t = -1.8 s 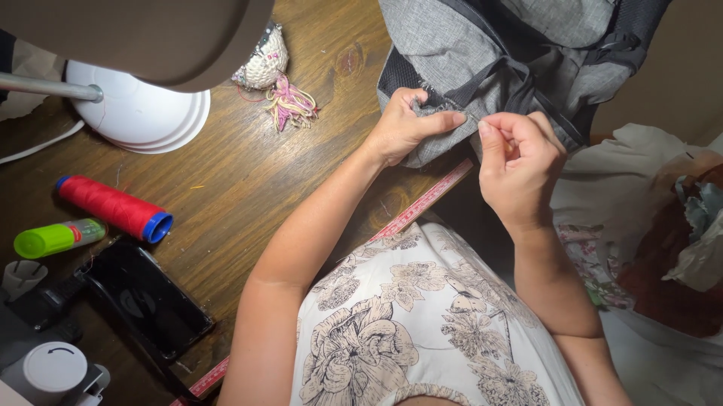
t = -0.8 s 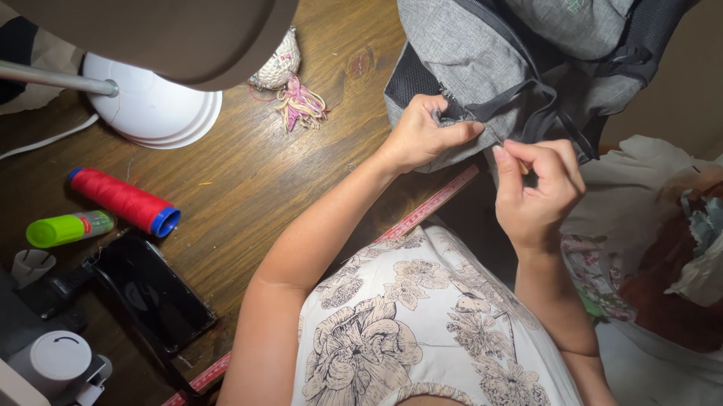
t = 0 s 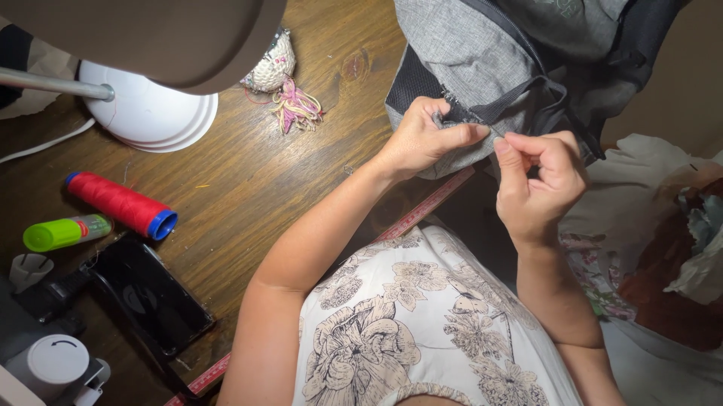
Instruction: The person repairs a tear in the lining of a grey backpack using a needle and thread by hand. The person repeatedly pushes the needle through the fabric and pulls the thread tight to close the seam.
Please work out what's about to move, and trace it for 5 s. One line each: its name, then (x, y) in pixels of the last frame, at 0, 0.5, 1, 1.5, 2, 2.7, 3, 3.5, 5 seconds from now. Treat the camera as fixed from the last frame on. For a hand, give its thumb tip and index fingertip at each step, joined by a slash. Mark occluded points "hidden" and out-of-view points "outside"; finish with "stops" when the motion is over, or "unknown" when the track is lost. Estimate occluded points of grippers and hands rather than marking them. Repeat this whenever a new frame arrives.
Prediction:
grey backpack: (522, 70) (518, 68) (521, 65) (513, 61) (517, 53) (517, 46) (523, 43) (517, 39) (512, 67)
seam ripper with cream handle: (502, 138) (503, 148) (505, 129) (502, 130) (548, 124) (516, 45) (486, 58) (482, 63) (479, 157)
left hand: (484, 133)/(475, 139) (487, 130)/(443, 143) (487, 125)/(471, 139) (480, 116)/(465, 140) (480, 109)/(450, 131) (467, 99)/(441, 118) (470, 99)/(444, 116) (461, 94)/(433, 104) (474, 115)/(465, 118)
right hand: (504, 134)/(510, 138) (501, 155)/(517, 163) (512, 131)/(516, 138) (514, 134)/(511, 127) (575, 121)/(561, 115) (506, 60)/(500, 66) (484, 62)/(480, 69) (488, 69)/(484, 72) (488, 154)/(483, 154)

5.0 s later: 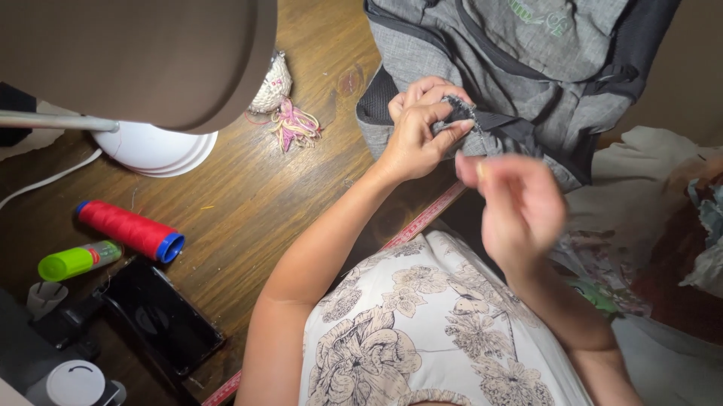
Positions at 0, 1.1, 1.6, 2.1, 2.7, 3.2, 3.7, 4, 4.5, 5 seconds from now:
seam ripper with cream handle: (480, 169) (492, 146) (501, 141) (502, 151) (507, 126) (486, 140) stops
left hand: (474, 125)/(464, 129) (469, 124)/(468, 125) (469, 125)/(468, 130) (468, 128)/(461, 134) (468, 128)/(457, 137) (459, 115)/(455, 133) stops
right hand: (489, 166)/(485, 167) (480, 133)/(488, 136) (493, 128)/(497, 133) (493, 138)/(496, 141) (492, 114)/(500, 119) (485, 138)/(490, 145) (483, 134)/(488, 142) (482, 139)/(489, 144) stops

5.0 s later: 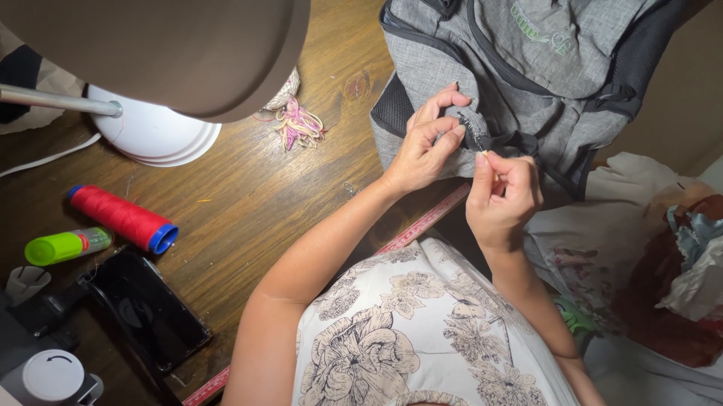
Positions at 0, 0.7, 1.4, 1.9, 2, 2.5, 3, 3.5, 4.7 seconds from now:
seam ripper with cream handle: (483, 155) (490, 131) (486, 148) (488, 156) (483, 151) (479, 151) (476, 142) (488, 164) hidden
left hand: (461, 128)/(457, 145) (461, 130)/(454, 145) (462, 129)/(455, 146) (461, 129)/(454, 145) (461, 129)/(455, 145) (461, 130)/(456, 145) (460, 128)/(453, 144) (460, 127)/(456, 144) (482, 146)/(466, 145)
right hand: (486, 153)/(488, 162) (493, 126)/(496, 133) (487, 146)/(490, 153) (488, 150)/(489, 157) (484, 148)/(489, 157) (477, 152)/(486, 158) (474, 140)/(481, 147) (488, 163)/(496, 164) (537, 170)/(516, 164)

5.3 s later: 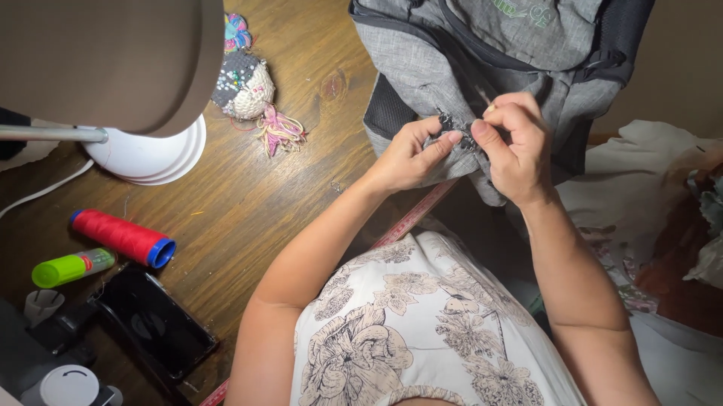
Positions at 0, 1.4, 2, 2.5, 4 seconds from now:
grey backpack: (499, 73) (496, 87) stops
seam ripper with cream handle: (490, 107) (489, 176) (492, 171) (484, 175) (481, 162)
left hand: (456, 133)/(448, 150) (466, 149)/(460, 152) (466, 144)/(452, 157) (468, 139)/(446, 155) (460, 134)/(443, 156)
right hand: (477, 119)/(487, 128) (486, 177)/(493, 179) (496, 175)/(497, 172) (489, 180)/(486, 181) (481, 166)/(483, 166)

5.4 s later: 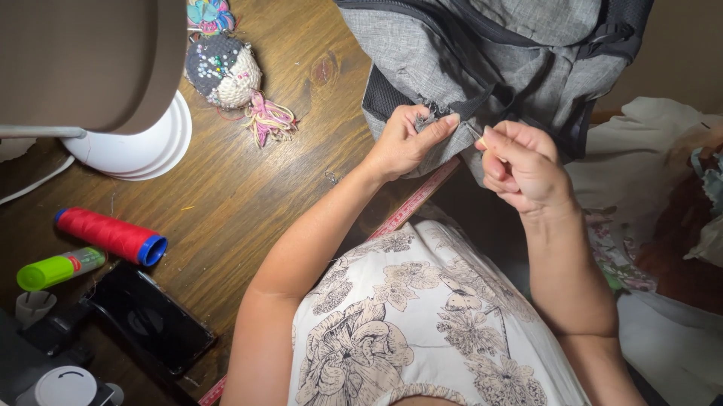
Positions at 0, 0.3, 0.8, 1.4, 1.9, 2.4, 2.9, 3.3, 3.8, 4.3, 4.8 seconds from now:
right hand: (486, 129)/(482, 145) (487, 151)/(488, 154) (487, 150)/(486, 156) (478, 140)/(484, 149) (486, 144)/(482, 155) (488, 151)/(482, 161) (486, 148)/(480, 159) (477, 144)/(476, 153) (481, 126)/(472, 147) (484, 143)/(479, 153) (484, 142)/(479, 153)

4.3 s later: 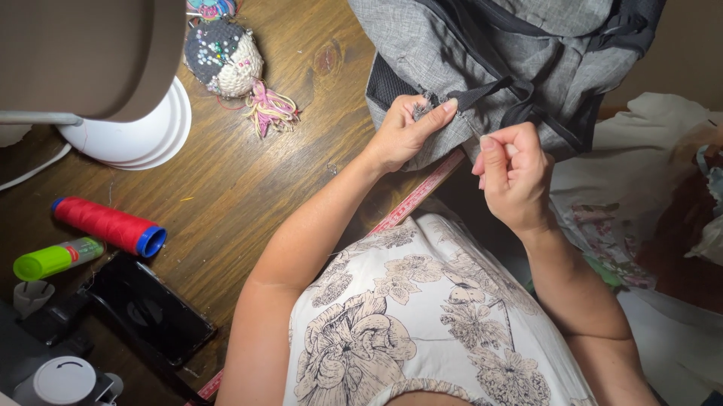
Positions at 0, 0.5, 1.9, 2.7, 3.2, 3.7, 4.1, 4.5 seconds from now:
grey backpack: (499, 63) (499, 63) (504, 65) (500, 63) (501, 62) (499, 59) (502, 51) (504, 44)
seam ripper with cream handle: (480, 136) (479, 137) (488, 71) (490, 68) (500, 64) (499, 66) (499, 67) (498, 60)
left hand: (458, 104)/(436, 135) (459, 104)/(437, 135) (465, 122)/(437, 138) (460, 109)/(437, 128) (455, 104)/(434, 124) (446, 103)/(453, 92) (442, 103)/(435, 114) (442, 99)/(427, 111)
right hand: (492, 134)/(487, 145) (492, 134)/(486, 145) (468, 97)/(484, 98) (485, 75)/(482, 90) (493, 76)/(489, 89) (454, 141)/(470, 141) (468, 71)/(472, 61) (456, 82)/(476, 80)

